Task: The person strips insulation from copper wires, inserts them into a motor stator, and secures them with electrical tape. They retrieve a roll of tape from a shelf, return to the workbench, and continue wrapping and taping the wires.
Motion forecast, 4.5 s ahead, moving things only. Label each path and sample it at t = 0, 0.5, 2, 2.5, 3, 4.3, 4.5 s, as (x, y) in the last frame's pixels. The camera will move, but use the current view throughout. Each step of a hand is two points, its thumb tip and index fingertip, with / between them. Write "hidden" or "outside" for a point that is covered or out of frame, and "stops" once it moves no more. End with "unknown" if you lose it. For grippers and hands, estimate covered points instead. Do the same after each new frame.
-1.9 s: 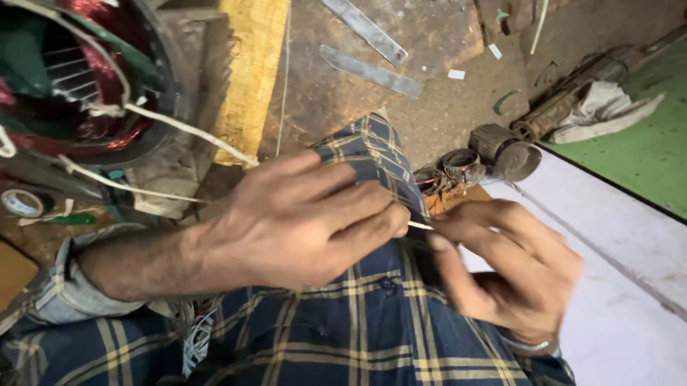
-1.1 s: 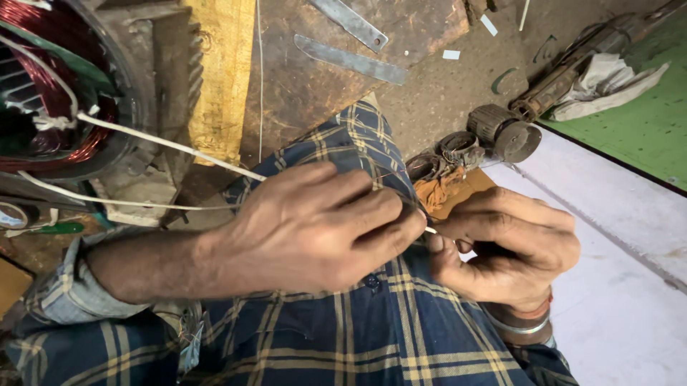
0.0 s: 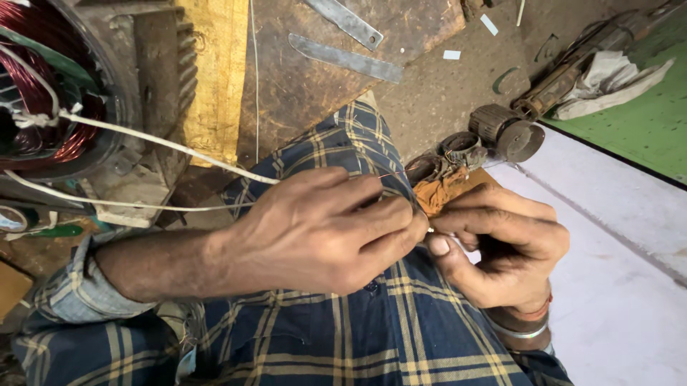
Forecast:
white sleeved stator lead wire: (215, 162) (219, 138) (250, 153) (262, 164) (283, 118) outside outside
left hand: (403, 234)/(407, 213) (392, 218)/(385, 159) (264, 138)/(191, 94) (247, 154)/(175, 116) (205, 172)/(125, 114) (89, 150)/(92, 153) (46, 155)/outside
right hand: (436, 225)/(440, 211) (445, 203)/(458, 189) (404, 185)/(402, 164) (416, 183)/(418, 176) (427, 144)/(437, 114) (111, 36)/outside (353, 44)/(342, 22)

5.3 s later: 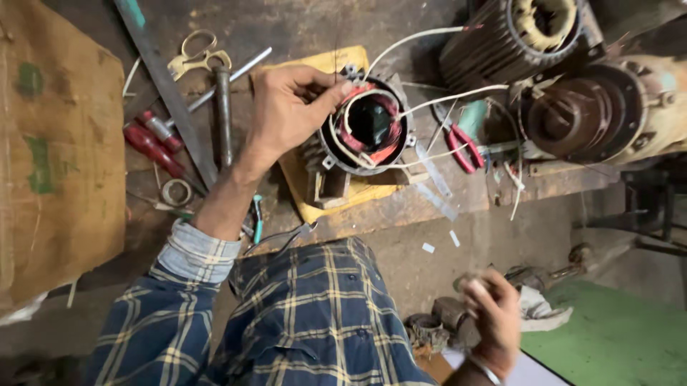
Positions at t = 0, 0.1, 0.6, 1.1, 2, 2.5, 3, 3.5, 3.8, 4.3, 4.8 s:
thin cream insulation sleeve: hidden (607, 299) (361, 15) (357, 14) (308, 148) (288, 201) (204, 294) hidden hidden hidden hidden
left hand: (346, 85)/(341, 81) (358, 35)/(351, 33) outside unknown
right hand: (473, 280)/(471, 273) (513, 270)/(518, 268) (339, 99)/(340, 87) (337, 104)/(342, 88) (381, 107)/(384, 98) (326, 248)/(328, 247) (251, 274)/(251, 267) outside/(4, 152) outside unknown

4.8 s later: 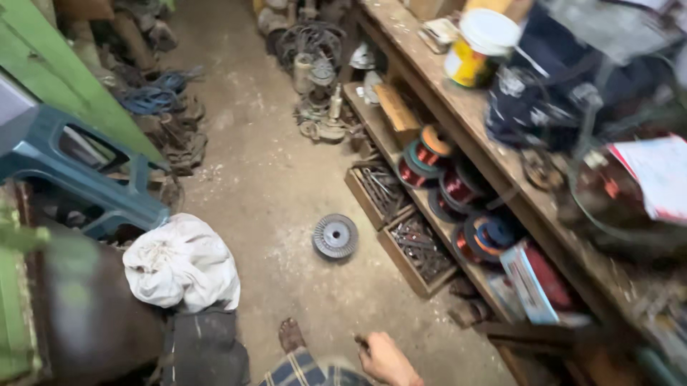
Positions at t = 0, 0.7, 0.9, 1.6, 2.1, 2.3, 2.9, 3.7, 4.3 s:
right hand: (361, 347)/(356, 337) (323, 27)/(322, 26) outside outside outside outside outside outside (147, 175)/(143, 176)

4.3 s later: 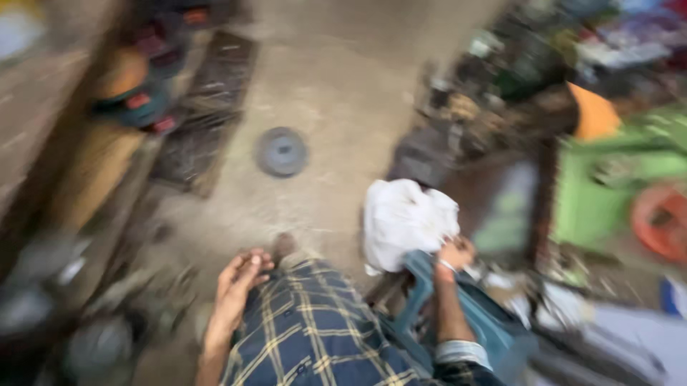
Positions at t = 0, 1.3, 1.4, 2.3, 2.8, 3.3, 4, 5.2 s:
left hand: (251, 262)/(258, 254) outside outside outside outside outside outside outside
right hand: (463, 227)/(466, 228) outside outside outside outside outside outside outside

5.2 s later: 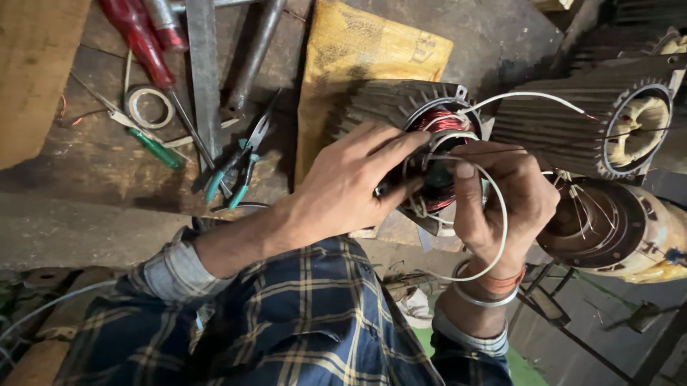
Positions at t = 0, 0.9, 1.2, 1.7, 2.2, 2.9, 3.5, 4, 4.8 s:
long white insulation sleeve: (503, 231) (480, 214) (477, 215) (574, 223) outside (663, 337) (290, 342) (312, 364) (315, 306)
left hand: (415, 188)/(422, 133) (406, 161)/(425, 134) (408, 152)/(422, 132) (406, 137)/(411, 125) (404, 131)/(405, 120) (375, 235)/(379, 232) (394, 285)/(399, 277) (391, 263)/(390, 258) (396, 209)/(396, 200)
right hand: (467, 161)/(474, 164) (451, 151)/(455, 139) (445, 146)/(448, 138) (502, 123)/(499, 114) outside (677, 266)/(678, 257) (394, 289)/(396, 284) (401, 268)/(405, 262) (407, 237)/(412, 233)

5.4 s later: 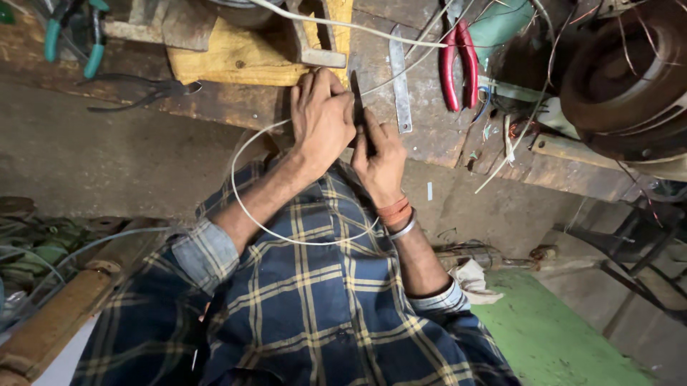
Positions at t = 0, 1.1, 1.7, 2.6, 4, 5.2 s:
long white insulation sleeve: (240, 204) hidden outside hidden outside outside
short white insulation sleeve piece: hidden (421, 49) (453, 90) (398, 142) (266, 98) (501, 101)
left hand: (355, 98)/(354, 97) (45, 160)/(67, 119) outside (348, 158)/(354, 154) (192, 140)/(217, 138) outside
right hand: (360, 123)/(363, 98) (390, 86)/(400, 95) (391, 128)/(389, 133) (324, 178)/(326, 169) (376, 124)/(384, 122) (398, 126)/(394, 134)

